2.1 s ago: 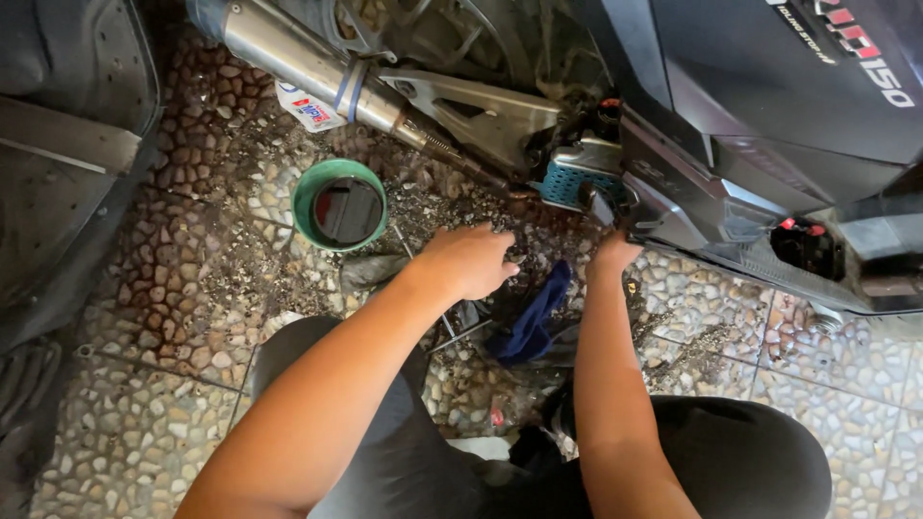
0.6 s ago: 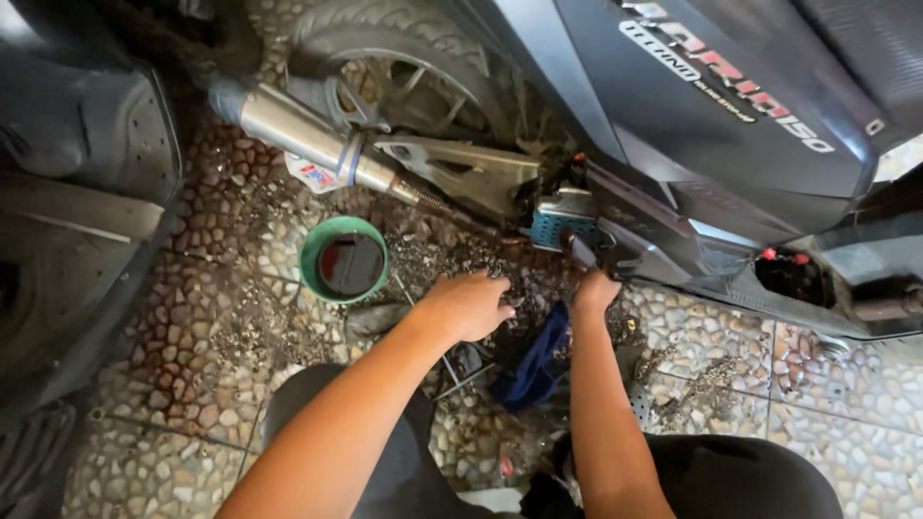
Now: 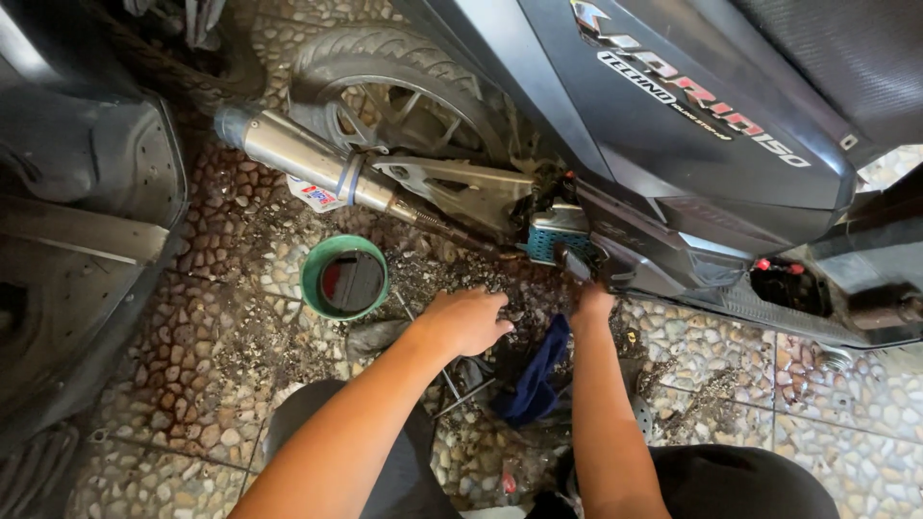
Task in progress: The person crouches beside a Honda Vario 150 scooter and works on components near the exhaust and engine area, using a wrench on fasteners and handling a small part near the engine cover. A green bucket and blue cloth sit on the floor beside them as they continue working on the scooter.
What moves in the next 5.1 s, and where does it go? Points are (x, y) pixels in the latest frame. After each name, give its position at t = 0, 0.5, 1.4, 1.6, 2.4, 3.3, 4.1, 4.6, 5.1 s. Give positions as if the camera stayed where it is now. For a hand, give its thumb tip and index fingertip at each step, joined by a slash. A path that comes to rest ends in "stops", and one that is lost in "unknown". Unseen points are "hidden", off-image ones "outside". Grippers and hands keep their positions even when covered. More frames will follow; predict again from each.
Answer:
right hand: (603, 270)/(598, 262) (605, 259)/(578, 246) (603, 267)/(587, 271) (595, 258)/(568, 253) (604, 268)/(604, 263) (601, 274)/(597, 266) (611, 273)/(618, 268) (600, 275)/(602, 269) (601, 268)/(601, 261)

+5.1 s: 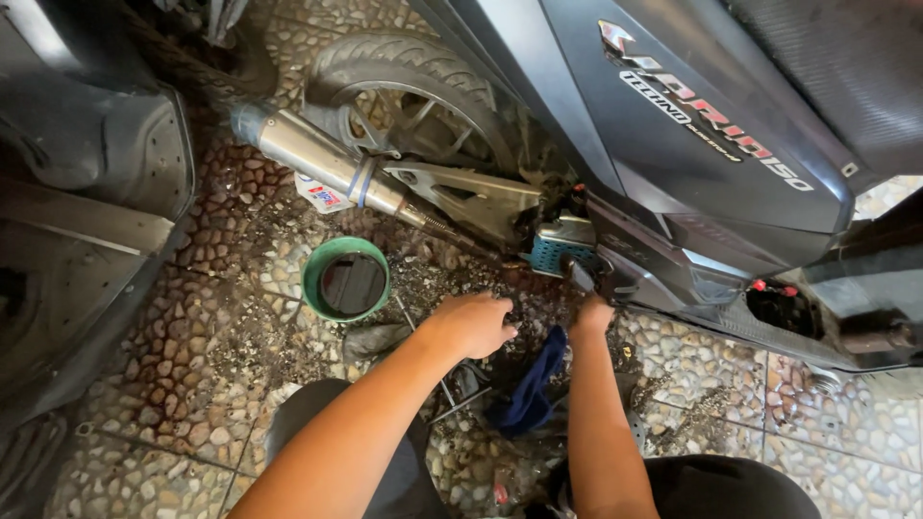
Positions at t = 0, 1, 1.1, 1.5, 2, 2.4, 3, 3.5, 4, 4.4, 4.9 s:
right hand: (600, 283)/(600, 276) (595, 286)/(599, 279) (601, 282)/(604, 274) (590, 283)/(583, 280) (586, 282)/(573, 275) (609, 285)/(603, 281) (585, 278)/(567, 273) (588, 288)/(602, 276) (598, 285)/(597, 282) (589, 273)/(569, 268) (589, 292)/(593, 280)

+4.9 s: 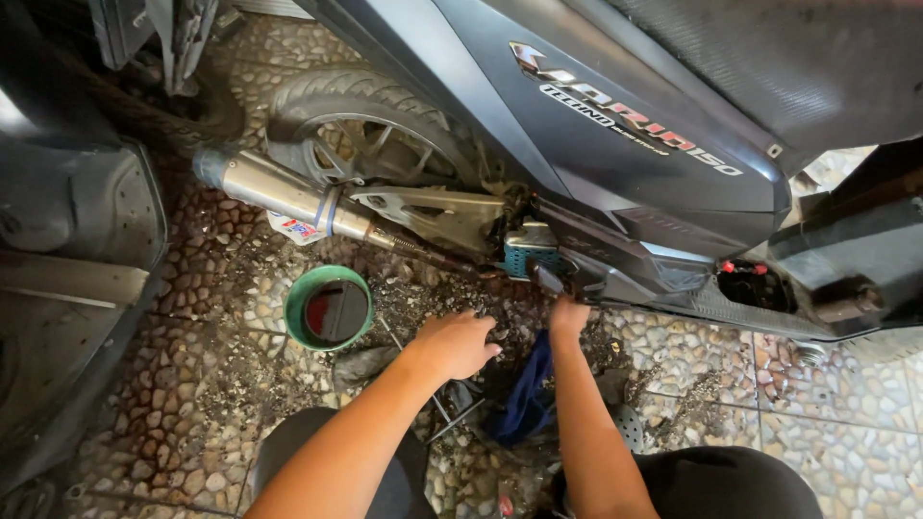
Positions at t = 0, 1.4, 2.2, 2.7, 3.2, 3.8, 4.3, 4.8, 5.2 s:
right hand: (569, 291)/(572, 278) (582, 278)/(574, 280) (564, 269)/(547, 263) (592, 281)/(577, 289) (589, 281)/(585, 280) (564, 277)/(545, 269) (575, 280)/(564, 278) (578, 286)/(577, 282) (572, 280)/(560, 278)

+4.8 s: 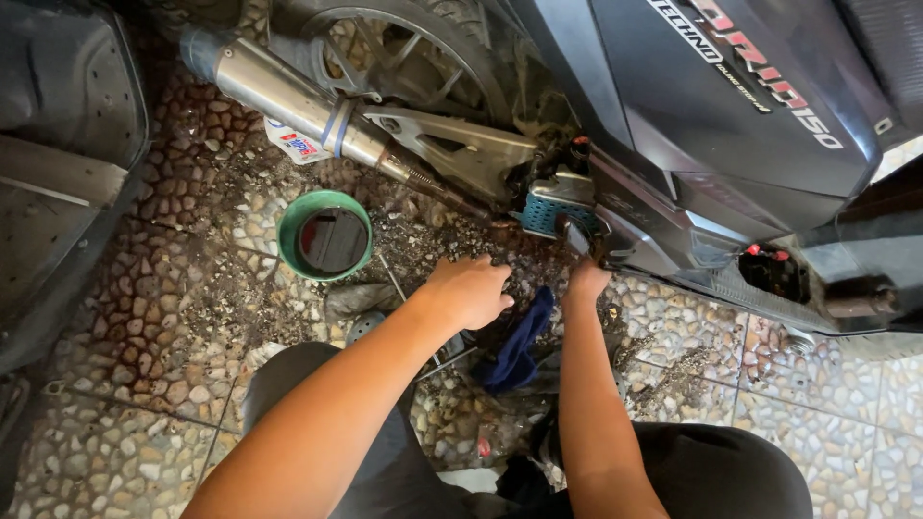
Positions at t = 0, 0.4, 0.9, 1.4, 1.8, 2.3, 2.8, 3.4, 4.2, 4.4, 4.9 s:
right hand: (591, 252)/(590, 247) (589, 245)/(577, 241) (561, 253)/(559, 242) (610, 241)/(601, 244) (581, 236)/(567, 233) (579, 236)/(563, 231) (613, 249)/(604, 240) (572, 245)/(559, 241) (581, 252)/(588, 237) stops

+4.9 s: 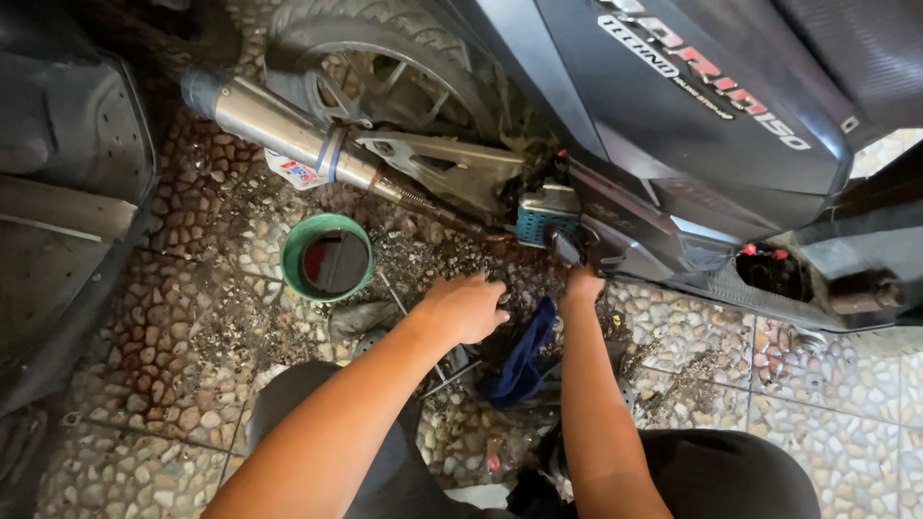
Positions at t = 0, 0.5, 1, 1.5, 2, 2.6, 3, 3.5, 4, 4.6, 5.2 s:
small metal wrench: hidden hidden hidden hidden hidden hidden hidden hidden hidden (566, 254) (600, 259)
right hand: (579, 260)/(583, 249) (589, 253)/(586, 247) (578, 241)/(557, 233) (572, 260)/(572, 251) (597, 249)/(589, 254) (582, 243)/(561, 242) (576, 247)/(560, 236) (593, 251)/(588, 254) (573, 251)/(563, 255) (575, 269)/(561, 273) (603, 261)/(595, 264)

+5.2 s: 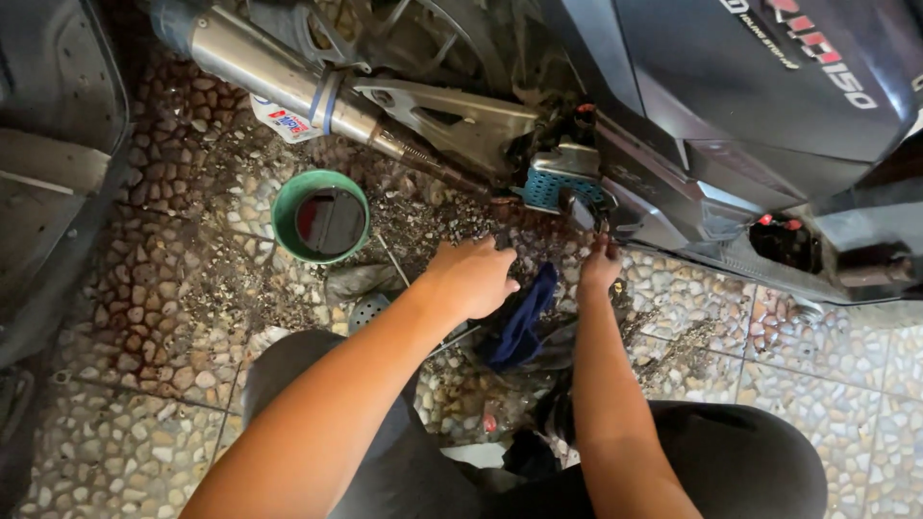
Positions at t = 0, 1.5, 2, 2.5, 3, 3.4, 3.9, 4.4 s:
small metal wrench: (603, 231) (608, 233) (559, 234) (535, 211) (531, 201) (531, 206) (531, 206) (512, 209)
left hand: (517, 287)/(507, 259) (522, 290)/(514, 260) (522, 293)/(513, 267) (522, 296)/(514, 268) (501, 302)/(495, 269) (475, 297)/(470, 265) (465, 298)/(458, 264) (490, 299)/(486, 265)
right hand: (606, 233)/(597, 235) (603, 233)/(602, 242) (570, 227)/(564, 225) (546, 217)/(547, 216) (541, 212)/(544, 213) (542, 214)/(547, 213) (535, 213)/(540, 214) (512, 224)/(509, 228)

